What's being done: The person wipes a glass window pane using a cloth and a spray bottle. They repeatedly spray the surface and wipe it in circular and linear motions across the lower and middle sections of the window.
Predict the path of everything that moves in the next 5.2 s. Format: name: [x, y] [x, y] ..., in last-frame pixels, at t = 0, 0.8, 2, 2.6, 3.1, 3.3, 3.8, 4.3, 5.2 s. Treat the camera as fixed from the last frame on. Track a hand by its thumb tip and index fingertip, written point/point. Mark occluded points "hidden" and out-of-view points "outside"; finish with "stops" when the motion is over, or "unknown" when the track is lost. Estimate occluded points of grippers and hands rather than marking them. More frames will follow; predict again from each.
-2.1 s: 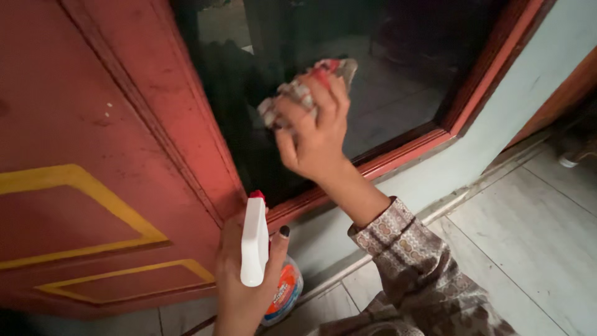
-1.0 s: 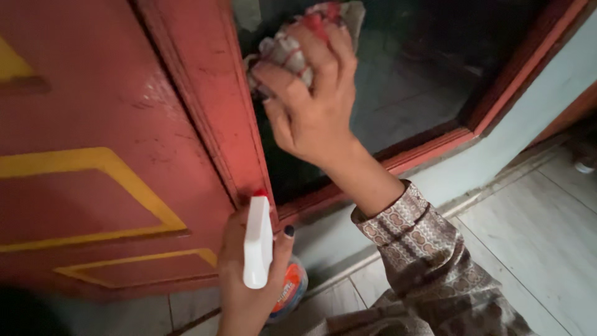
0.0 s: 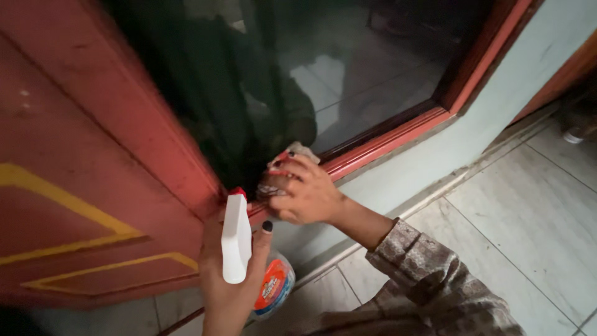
spray bottle with white trigger head and orange label: [254, 259] [278, 248] [325, 228] [333, 223] [325, 220] [321, 217] [300, 222] [290, 222] [350, 202]
crumpled red and white cloth: [287, 170] [344, 142] [409, 108] [439, 44] [405, 98] [369, 93] [417, 53] [327, 94] [481, 20]
left hand: [265, 230]/[242, 208] [292, 219]/[269, 193] [346, 203]/[327, 174] [354, 200]/[338, 170] [345, 192]/[326, 168] [342, 191]/[321, 158] [319, 192]/[300, 164] [307, 192]/[286, 157] [373, 181]/[356, 155]
right hand: [278, 209]/[279, 202] [326, 158]/[332, 140] [409, 108]/[437, 97] [431, 53]/[454, 25] [393, 106]/[413, 85] [349, 109]/[366, 85] [406, 61]/[431, 36] [310, 117]/[317, 90] [464, 33]/[503, 0]

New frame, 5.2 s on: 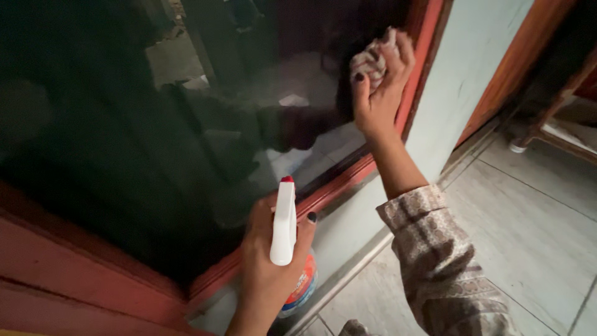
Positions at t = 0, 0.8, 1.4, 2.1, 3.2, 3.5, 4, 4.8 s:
spray bottle with white trigger head and orange label: [290, 249] [274, 261] [270, 267] [271, 272] [275, 285] [272, 290] [248, 315] outside
crumpled red and white cloth: [374, 61] [318, 95] [346, 81] [360, 126] [330, 160] [362, 138] [338, 159] [278, 209]
left hand: [309, 223]/[288, 200] [290, 233]/[271, 206] [287, 239]/[268, 217] [287, 243]/[264, 216] [290, 256]/[270, 230] [288, 260]/[262, 231] [265, 279]/[235, 253] [204, 325]/[178, 309]
right hand: [364, 72]/[386, 44] [310, 118]/[314, 90] [338, 96]/[340, 72] [354, 133]/[372, 114] [326, 173]/[328, 154] [358, 148]/[363, 128] [334, 171]/[342, 149] [276, 231]/[269, 219]

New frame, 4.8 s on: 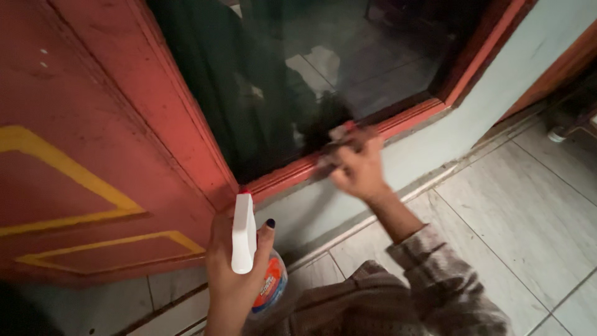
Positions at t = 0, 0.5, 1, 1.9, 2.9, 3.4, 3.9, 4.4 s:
spray bottle with white trigger head and orange label: [254, 257] [248, 269] [259, 260] [304, 208] [319, 207] [292, 204] [291, 209] [273, 203]
crumpled red and white cloth: [343, 146] [332, 159] [284, 177] [378, 133] [467, 90] [360, 100] [447, 55] [362, 87]
left hand: [268, 226]/[246, 207] [262, 237]/[241, 218] [274, 231]/[248, 205] [324, 182]/[305, 157] [342, 184]/[323, 155] [313, 173]/[292, 143] [310, 181]/[291, 155] [294, 170]/[269, 137]
right hand: [336, 166]/[333, 153] [321, 180]/[319, 161] [267, 204]/[262, 185] [364, 152]/[370, 133] [457, 98]/[470, 83] [341, 116]/[345, 102] [442, 61]/[471, 39] [344, 107]/[358, 81]

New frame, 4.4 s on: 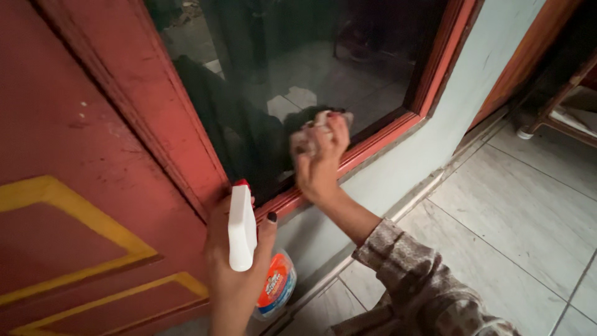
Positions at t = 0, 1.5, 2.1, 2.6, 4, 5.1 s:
spray bottle with white trigger head and orange label: [256, 255] [319, 223] [312, 192] [307, 196] [311, 205] [297, 215]
crumpled red and white cloth: [319, 132] [425, 25] [366, 109] [396, 45] [374, 120] [347, 126]
left hand: [269, 220]/[242, 195] [339, 201]/[322, 181] [321, 164]/[312, 144] [317, 169]/[307, 151] [321, 183]/[311, 164] [305, 193]/[290, 176]
right hand: [308, 150]/[313, 128] [417, 37]/[443, 11] [356, 117]/[373, 99] [385, 52]/[408, 29] [368, 122]/[384, 111] [339, 130]/[362, 117]

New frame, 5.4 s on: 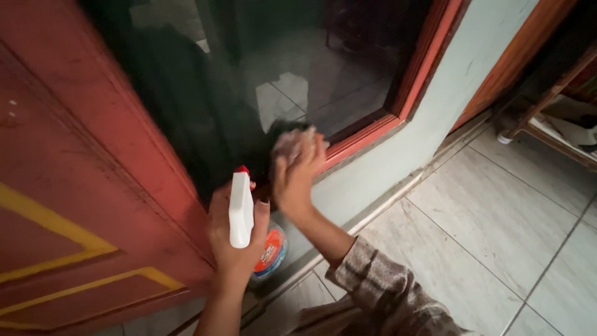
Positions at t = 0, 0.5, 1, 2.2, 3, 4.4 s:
spray bottle with white trigger head and orange label: [253, 229] [247, 235] [228, 238] [216, 230] [186, 255] [155, 289]
crumpled red and white cloth: [297, 147] [344, 97] [307, 91] [272, 79] [271, 24] [176, 120]
left hand: [263, 202]/[246, 180] [259, 206]/[244, 184] [236, 206]/[215, 183] [231, 196]/[207, 169] [201, 218]/[175, 192] [169, 248]/[141, 222]
right hand: [285, 157]/[308, 132] [335, 102]/[361, 83] [289, 107]/[306, 80] [255, 105]/[252, 77] [249, 52]/[261, 10] [155, 156]/[139, 145]

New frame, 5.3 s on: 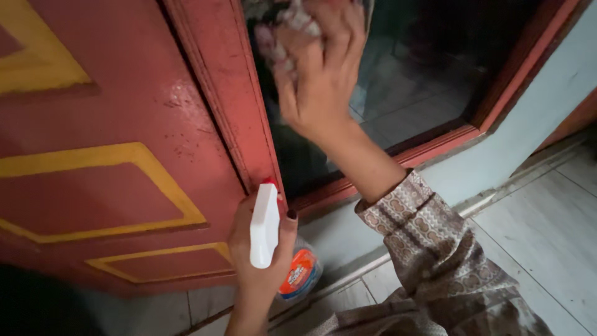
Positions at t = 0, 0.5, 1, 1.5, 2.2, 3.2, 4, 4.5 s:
spray bottle with white trigger head and orange label: [279, 247] [272, 243] [281, 235] [299, 233] [312, 231] [323, 231] [328, 221] [347, 216]
crumpled red and white cloth: [308, 30] [307, 145] [304, 155] [402, 56] [356, 126] [398, 45] [397, 104] [457, 28]
left hand: [289, 216]/[271, 193] [280, 214]/[261, 190] [287, 202]/[271, 182] [311, 206]/[295, 181] [323, 204]/[308, 180] [337, 205]/[323, 182] [341, 194]/[324, 169] [362, 193]/[350, 170]
right hand: [280, 54]/[282, 29] [296, 179]/[287, 174] [298, 183]/[285, 173] [373, 81]/[381, 60] [327, 142]/[333, 133] [367, 71]/[379, 41] [371, 116]/[383, 100] [433, 51]/[450, 18]

